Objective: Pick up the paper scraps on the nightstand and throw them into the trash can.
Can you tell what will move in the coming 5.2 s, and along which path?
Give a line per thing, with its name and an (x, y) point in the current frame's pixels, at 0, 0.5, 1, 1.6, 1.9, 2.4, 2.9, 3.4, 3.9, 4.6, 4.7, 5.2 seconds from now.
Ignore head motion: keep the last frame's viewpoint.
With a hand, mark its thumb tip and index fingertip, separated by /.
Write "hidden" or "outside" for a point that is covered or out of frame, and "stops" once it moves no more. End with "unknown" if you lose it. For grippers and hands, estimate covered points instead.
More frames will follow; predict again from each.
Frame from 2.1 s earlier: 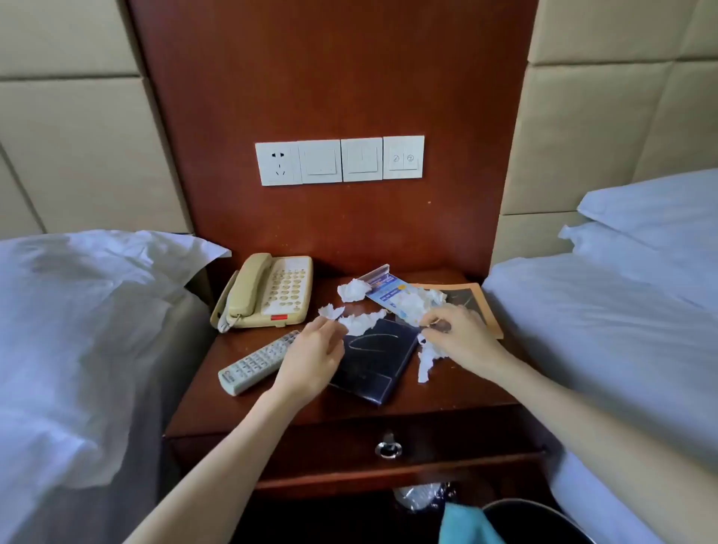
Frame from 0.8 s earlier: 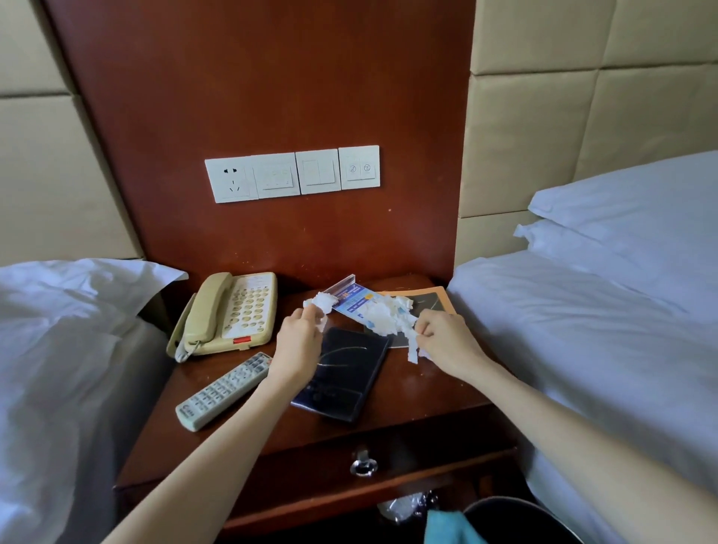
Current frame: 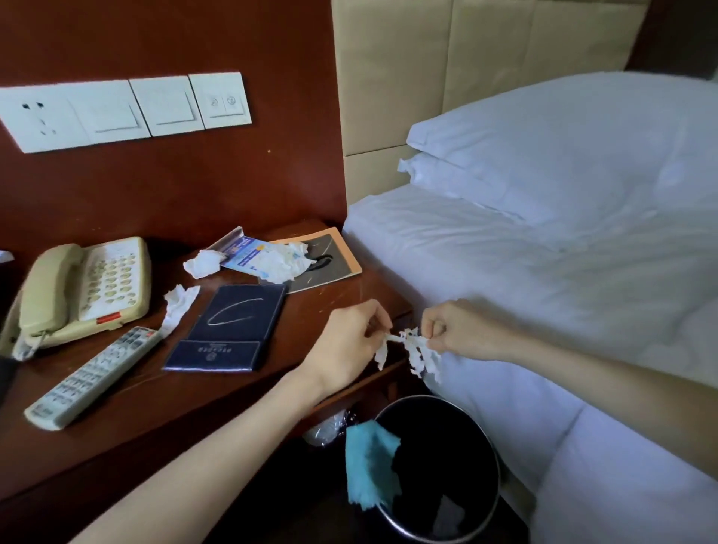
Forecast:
small torn white paper scrap: (383, 352) (418, 460) hidden hidden hidden hidden hidden hidden hidden hidden hidden hidden
ragged white paper scrap: (420, 353) (451, 437) hidden hidden hidden hidden hidden hidden hidden hidden hidden hidden
long white paper strip: (177, 306) (177, 306) (177, 306) (177, 306) (177, 306) (194, 298) (185, 336) (224, 298) (325, 312) (411, 427) (415, 445) hidden
twisted white paper scrap: (295, 251) (295, 251) (295, 251) (295, 251) (295, 251) (300, 252) (304, 259) (313, 248) (372, 266) (454, 408) (458, 417) hidden
left hand: (375, 333)/(385, 329) (409, 434)/(423, 437) (409, 410)/(417, 410) (307, 296)/(322, 298) (232, 295)/(242, 293) (194, 294)/(206, 279) (182, 290)/(194, 292) (208, 262)/(219, 261) (318, 275)/(324, 274) (412, 397)/(413, 394) (416, 412)/(417, 409) (411, 399)/(418, 397)
right hand: (433, 341)/(427, 341) (466, 412)/(455, 426) (438, 386)/(438, 384) (386, 276)/(383, 283) (347, 267)/(341, 263) (297, 253)/(294, 241) (302, 249)/(295, 251) (326, 238)/(319, 242) (384, 261)/(381, 259) (464, 389)/(463, 394) (468, 398)/(465, 406) (451, 394)/(449, 390)

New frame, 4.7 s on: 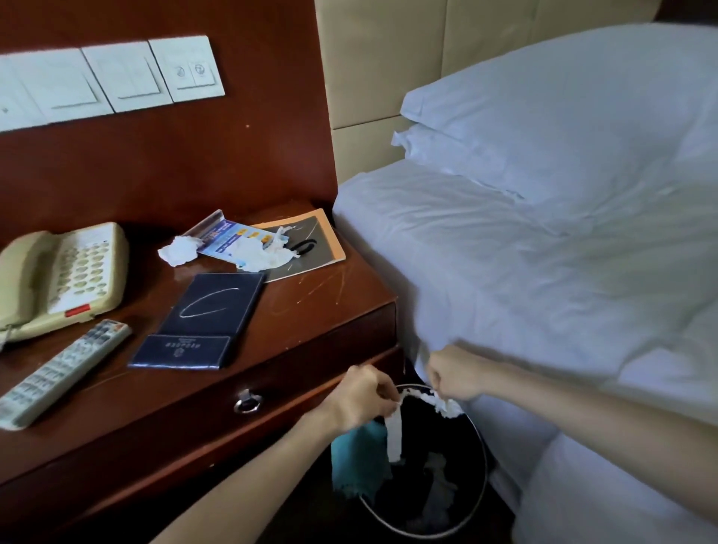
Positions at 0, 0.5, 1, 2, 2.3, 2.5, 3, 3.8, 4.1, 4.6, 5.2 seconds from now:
crumpled white paper wad: (179, 250) (179, 250) (179, 250) (187, 250) (192, 256) (189, 264) (201, 253) (376, 357) (402, 417) hidden hidden
large crumpled white paper scrap: (265, 252) (265, 252) (265, 252) (256, 255) (260, 256) (261, 252) (272, 233) (409, 350) (432, 395) (444, 458) hidden
left hand: (394, 402)/(396, 399) (388, 389)/(397, 387) (298, 296)/(308, 292) (187, 255)/(194, 247) (187, 262)/(190, 265) (175, 267)/(187, 266) (182, 245)/(198, 245) (361, 354)/(370, 352) (385, 401)/(398, 400) (391, 412)/(394, 408) (332, 308)/(340, 300)
right hand: (450, 387)/(446, 396) (432, 384)/(431, 378) (385, 274)/(381, 276) (261, 255)/(255, 253) (261, 253)/(258, 254) (261, 244)/(258, 245) (282, 226)/(270, 228) (406, 337)/(397, 341) (428, 376)/(415, 381) (432, 391)/(419, 389) (376, 281)/(368, 277)

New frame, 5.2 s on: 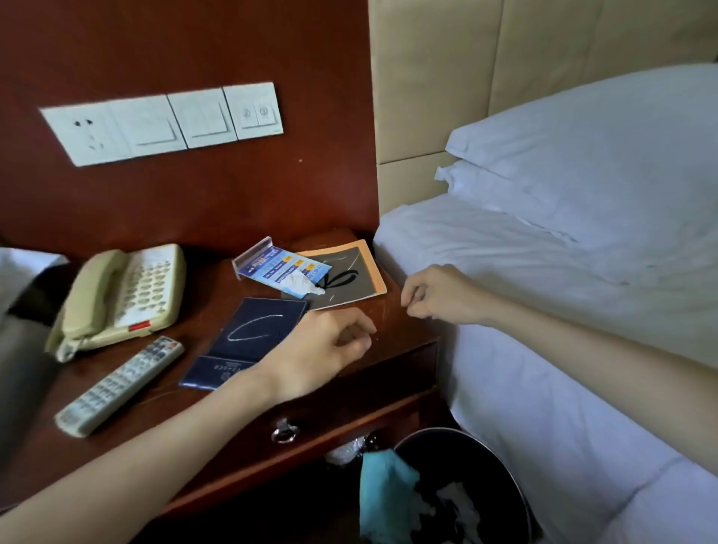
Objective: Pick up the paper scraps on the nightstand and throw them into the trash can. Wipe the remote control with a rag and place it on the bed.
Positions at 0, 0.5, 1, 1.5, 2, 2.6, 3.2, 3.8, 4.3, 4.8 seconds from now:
small folded white paper scrap: (301, 284) (301, 284) (288, 278) (320, 296) (425, 406) (440, 536) hidden hidden hidden hidden
teal rag: (389, 496) (389, 496) (389, 496) (389, 496) (389, 496) (384, 490) (379, 488) (346, 426) (230, 356) (147, 321)
grey remote control: (120, 386) (120, 386) (120, 386) (120, 386) (120, 386) (120, 386) (120, 386) (120, 386) (129, 373) (106, 360)
left hand: (369, 340)/(377, 332) (254, 320)/(256, 305) (236, 338)/(237, 320) (275, 350)/(279, 338) (379, 440)/(381, 437) (381, 448)/(370, 449) (378, 453)/(378, 443) (326, 389)/(334, 373) (140, 384)/(114, 358) (87, 352)/(105, 333)
right hand: (413, 312)/(405, 308) (310, 278)/(307, 263) (287, 278)/(282, 277) (319, 291)/(309, 297) (425, 396)/(412, 404) (457, 457)/(457, 471) (410, 469)/(400, 433) (354, 407)/(339, 406) (267, 327)/(251, 319) (194, 284)/(181, 284)

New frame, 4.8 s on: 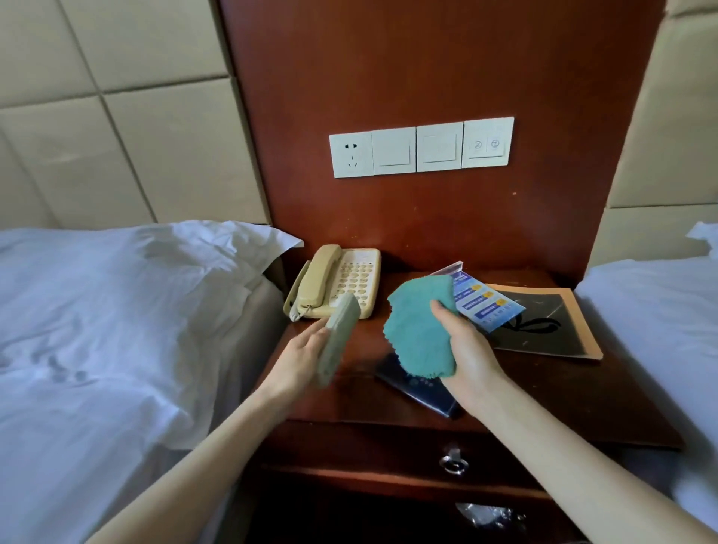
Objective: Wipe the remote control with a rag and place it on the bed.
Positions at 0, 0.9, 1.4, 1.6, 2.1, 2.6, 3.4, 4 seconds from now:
teal rag: (422, 326) (383, 301) (439, 292) (431, 316) (442, 346) (473, 277) (420, 358) (377, 339)
grey remote control: (338, 338) (390, 304) (430, 277) (428, 265) (438, 277) (450, 317) (375, 292) (284, 335)
left hand: (328, 327)/(338, 315) (384, 307)/(405, 295) (430, 298)/(425, 258) (423, 296)/(420, 249) (448, 315)/(415, 253) (461, 333)/(446, 275) (364, 281)/(384, 282) (286, 326)/(299, 339)
right hand: (425, 299)/(414, 295) (374, 311)/(381, 270) (441, 275)/(416, 275) (434, 286)/(411, 280) (441, 283)/(410, 286) (486, 254)/(451, 249) (435, 331)/(414, 331) (394, 304)/(371, 307)

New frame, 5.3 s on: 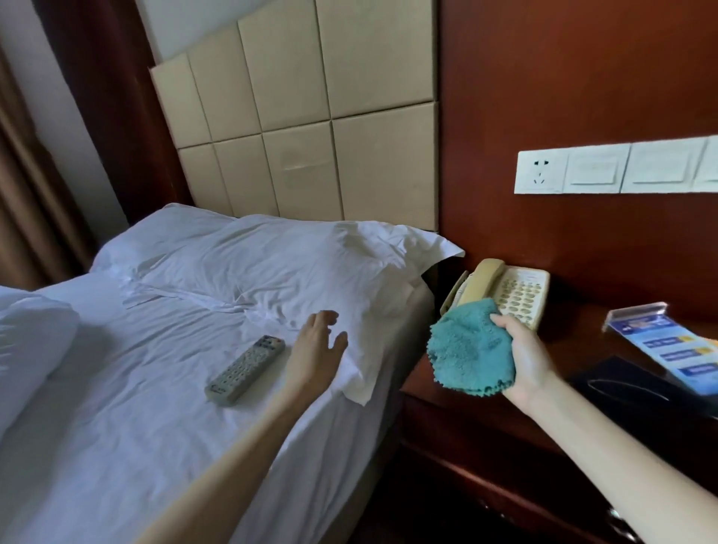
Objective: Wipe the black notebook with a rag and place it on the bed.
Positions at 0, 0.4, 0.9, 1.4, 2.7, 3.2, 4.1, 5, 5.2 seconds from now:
teal rag: (471, 349) (636, 363) outside outside outside outside outside outside outside
black notebook: (630, 402) (630, 402) (618, 409) (627, 404) outside outside outside outside outside
left hand: (343, 330)/(337, 314) (501, 353)/(494, 338) (631, 443)/(574, 378) (619, 417)/(584, 360) (689, 411)/(692, 395) (677, 416)/(675, 400) (681, 449)/(681, 431) (698, 434)/(693, 416) (692, 425)/(690, 412)
right hand: (489, 318)/(475, 312) (669, 331)/(643, 328) outside outside outside/(688, 347) outside (716, 432)/(653, 374) outside outside

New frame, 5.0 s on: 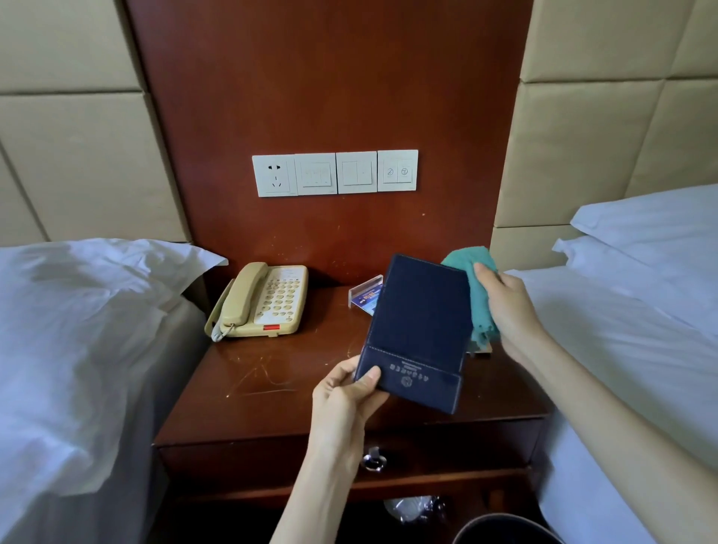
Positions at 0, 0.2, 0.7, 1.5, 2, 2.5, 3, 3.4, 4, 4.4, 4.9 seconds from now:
teal rag: (476, 287) (449, 301) (445, 306) (344, 329) (389, 298) (337, 357) (374, 321) (399, 318) (341, 324) (314, 339) (257, 364)
black notebook: (417, 332) (402, 314) (398, 310) (393, 350) (358, 347) (357, 348) (318, 353) (320, 349) (225, 340) (60, 398) outside
left hand: (380, 374)/(377, 361) (378, 368)/(375, 359) (369, 371)/(372, 355) (327, 346)/(352, 322) (303, 344)/(336, 320) (280, 357)/(323, 336) (260, 362)/(283, 338) (281, 365)/(280, 336) (181, 364)/(176, 341) outside outside
right hand: (475, 263)/(462, 279) (436, 291)/(431, 296) (421, 303)/(430, 300) (336, 366)/(318, 319) (393, 320)/(390, 283) (346, 396)/(315, 355) (384, 340)/(373, 299) (396, 312)/(387, 303) (343, 313)/(330, 312) (317, 326)/(310, 328) (259, 348)/(254, 347)

